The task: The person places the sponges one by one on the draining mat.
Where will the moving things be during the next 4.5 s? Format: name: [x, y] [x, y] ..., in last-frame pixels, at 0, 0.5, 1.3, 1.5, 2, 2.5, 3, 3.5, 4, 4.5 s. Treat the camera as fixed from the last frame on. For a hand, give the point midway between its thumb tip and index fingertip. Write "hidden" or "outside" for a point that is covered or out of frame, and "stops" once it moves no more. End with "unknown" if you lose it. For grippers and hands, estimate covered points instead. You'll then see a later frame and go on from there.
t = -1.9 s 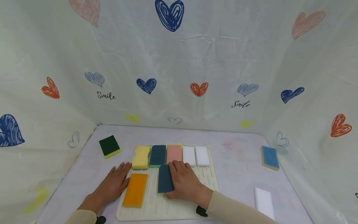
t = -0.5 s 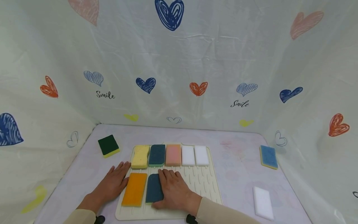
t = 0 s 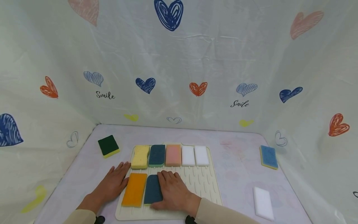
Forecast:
right hand: [151, 191] [151, 190] [175, 167] [190, 160] [231, 149] [262, 152] [271, 157] [270, 158] [271, 159] [270, 155]

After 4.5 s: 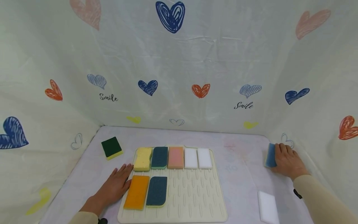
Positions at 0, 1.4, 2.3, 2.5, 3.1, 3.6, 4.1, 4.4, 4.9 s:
light blue and yellow sponge: [272, 156] [230, 155] [201, 172] [196, 177] [181, 189] [176, 192] stops
right hand: [275, 158] [229, 157] [199, 174] [193, 178] [178, 190] [173, 194] stops

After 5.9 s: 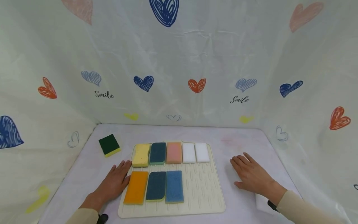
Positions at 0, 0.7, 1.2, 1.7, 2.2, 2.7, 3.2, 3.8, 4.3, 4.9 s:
white sponge: [263, 202] [263, 202] [265, 197] [266, 185] [241, 170] [214, 171] [200, 177] [193, 185] stops
right hand: [233, 174] [262, 199] [265, 200] [265, 189] [243, 172] [214, 172] [199, 178] [190, 185] stops

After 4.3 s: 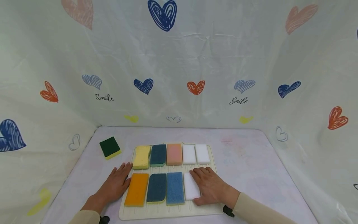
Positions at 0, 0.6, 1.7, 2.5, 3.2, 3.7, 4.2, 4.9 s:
left hand: [129, 174] [130, 174] [130, 175] [114, 161] [103, 149] [104, 146] [104, 148] [103, 149]
right hand: [189, 187] [191, 186] [214, 171] stops

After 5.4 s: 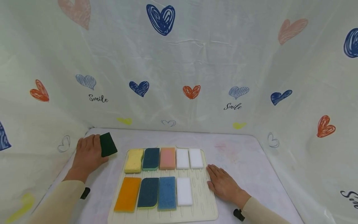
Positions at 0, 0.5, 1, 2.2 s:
dark green and yellow sponge: [107, 145] [127, 145] [164, 157] [205, 188]
left hand: [98, 149] [119, 148] [158, 159] [202, 189]

